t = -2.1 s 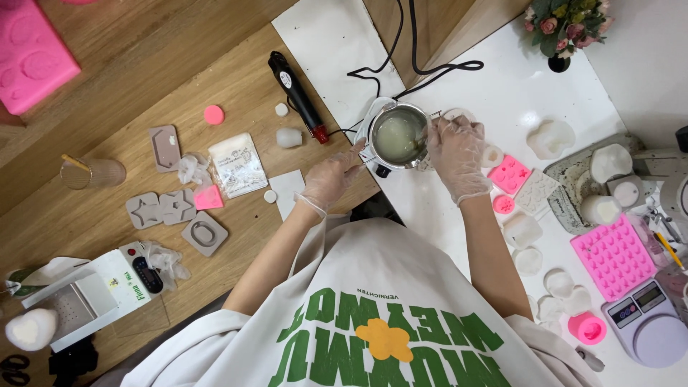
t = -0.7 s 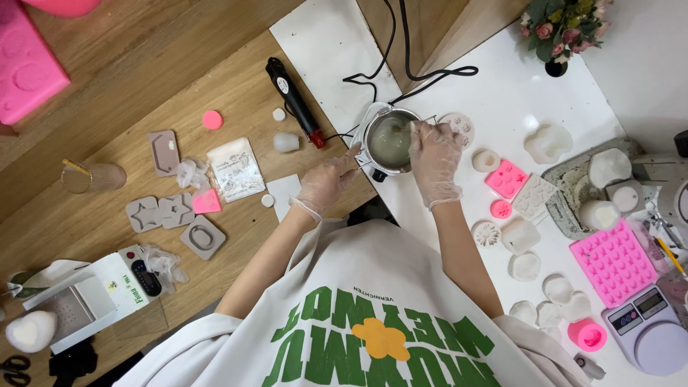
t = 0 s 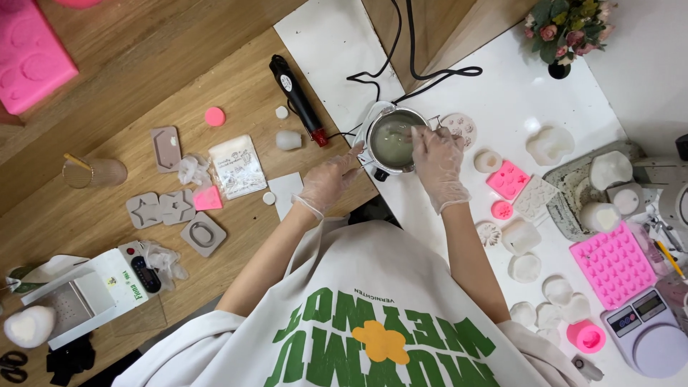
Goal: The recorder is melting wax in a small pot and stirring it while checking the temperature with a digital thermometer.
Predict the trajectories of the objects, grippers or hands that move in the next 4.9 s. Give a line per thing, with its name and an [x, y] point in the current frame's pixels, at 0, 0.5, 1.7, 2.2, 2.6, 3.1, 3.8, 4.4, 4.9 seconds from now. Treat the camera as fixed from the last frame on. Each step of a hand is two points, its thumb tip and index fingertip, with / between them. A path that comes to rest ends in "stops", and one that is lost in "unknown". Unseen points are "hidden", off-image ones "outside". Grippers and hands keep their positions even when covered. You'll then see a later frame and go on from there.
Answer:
thin gold stirring spoon: [404, 135] [411, 144] [415, 133] [413, 133] [403, 147] [407, 143] [415, 138] [415, 137] [416, 143]
right hand: [414, 129]/[416, 137] [420, 129]/[425, 132] [429, 125]/[426, 136] [427, 125]/[427, 134] [413, 134]/[418, 136] [415, 133]/[422, 140] [424, 135]/[428, 133] stops

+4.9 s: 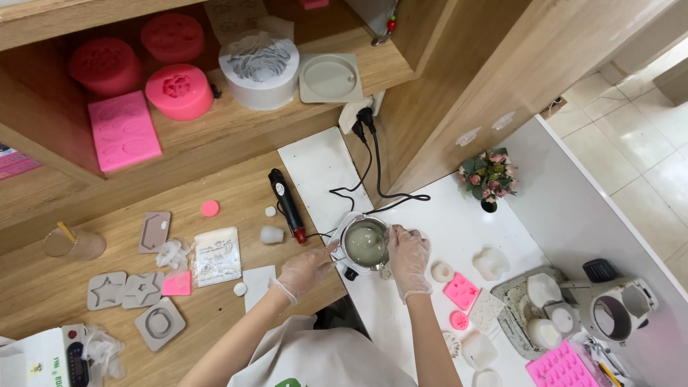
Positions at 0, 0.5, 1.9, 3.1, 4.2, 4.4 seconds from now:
thin gold stirring spoon: [380, 239] [381, 241] [379, 236] [368, 245] [372, 251] [378, 253]
left hand: [331, 267]/[337, 243] [328, 266]/[337, 240] [333, 274]/[337, 248] [330, 272]/[338, 246] [330, 278]/[338, 255] [330, 285]/[336, 257]
right hand: [387, 231]/[390, 230] [384, 228]/[391, 229] [386, 234]/[389, 233] [379, 237]/[385, 239] [378, 245]/[379, 244] [383, 243]/[386, 247]

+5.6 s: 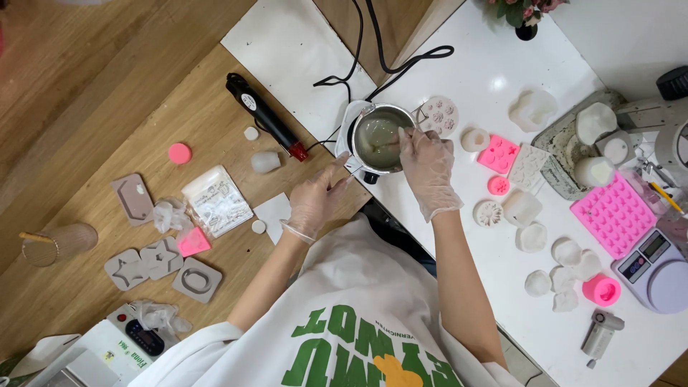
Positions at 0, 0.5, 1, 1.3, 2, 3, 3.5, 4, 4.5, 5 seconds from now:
thin gold stirring spoon: [389, 143] [389, 128] [384, 128] [385, 134] [390, 127] [387, 131] [388, 123] [389, 123] [397, 126] [400, 119]
right hand: [402, 132]/[409, 135] [397, 124]/[402, 127] [398, 122]/[400, 123] [397, 123]/[398, 129] [399, 123]/[404, 126] [400, 123]/[404, 123] [401, 118]/[407, 121] [402, 116]/[404, 122] [402, 119]/[406, 120] [417, 116]/[417, 125]

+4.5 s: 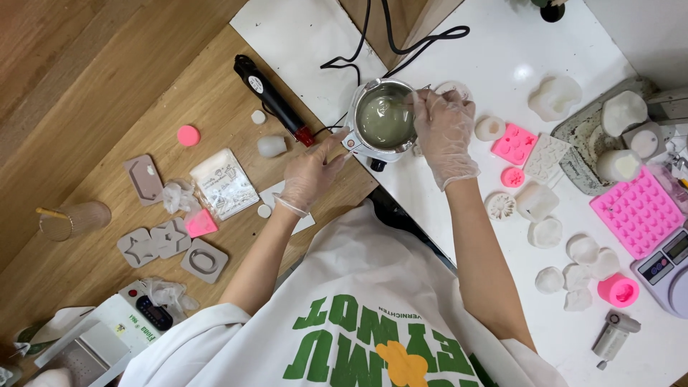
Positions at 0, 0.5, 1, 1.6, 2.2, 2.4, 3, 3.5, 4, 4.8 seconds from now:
thin gold stirring spoon: [407, 108] [410, 99] [408, 123] [403, 104] [398, 104] [402, 103] [399, 105] [380, 116] [397, 125] [388, 130]
right hand: [413, 101]/[417, 101] [428, 95]/[428, 105] [418, 109]/[425, 112] [412, 99]/[418, 109] [405, 100]/[409, 100] [411, 95]/[412, 101] [407, 98]/[409, 101] [388, 109]/[394, 110] [407, 109]/[412, 111] [396, 114]/[403, 119]

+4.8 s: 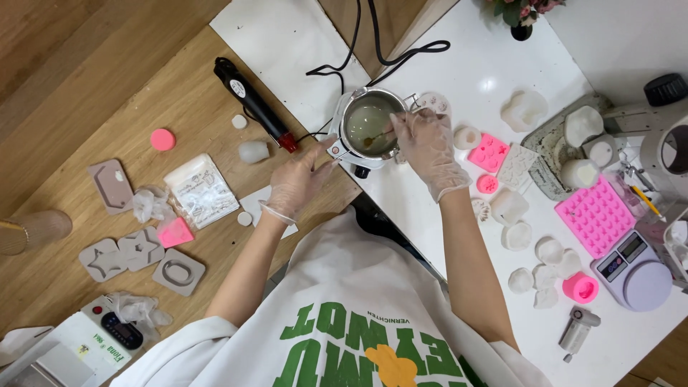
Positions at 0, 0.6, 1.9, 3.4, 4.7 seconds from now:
thin gold stirring spoon: [381, 135] [388, 109] [390, 137] [392, 130] [400, 142]
left hand: [337, 167]/[337, 142] [334, 168]/[337, 143] [334, 167]/[336, 145] [336, 169]/[339, 144] [336, 174]/[330, 162]
right hand: [389, 119]/[396, 125] [394, 106]/[398, 107] [400, 122]/[404, 122] [405, 112]/[409, 116] [416, 136]/[408, 143]

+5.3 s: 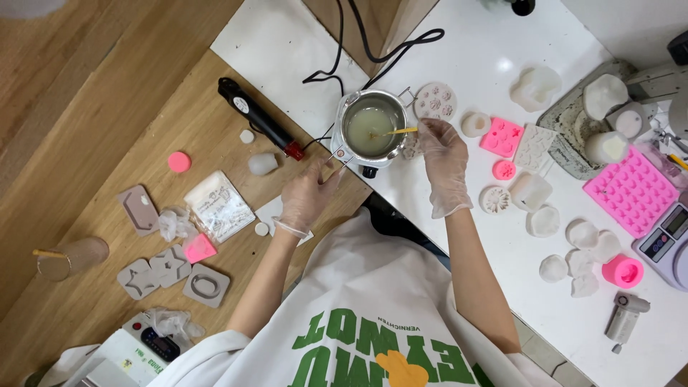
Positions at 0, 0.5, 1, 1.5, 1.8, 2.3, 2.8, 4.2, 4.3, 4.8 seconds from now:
small steel melting pot: [373, 127] [355, 124] stops
red digital probe thermometer: hidden hidden hidden hidden hidden outside [661, 203] outside [678, 307] [541, 281]
red thermometer probe cover: hidden hidden hidden hidden hidden hidden hidden [638, 224] [626, 230] [383, 288]
left hand: [341, 179]/[330, 170] [334, 163]/[307, 134] [442, 171]/[452, 140] [456, 176]/[469, 157] [442, 170]/[453, 151] outside outside [649, 244]/[636, 273] [650, 253]/[632, 268] [463, 271]/[448, 306]
right hand: [418, 124]/[422, 119] [440, 143]/[443, 127] [518, 215]/[513, 203] [584, 269]/[583, 264] outside outside [667, 212]/[666, 202] outside [672, 323]/[671, 288] [554, 304]/[559, 267]

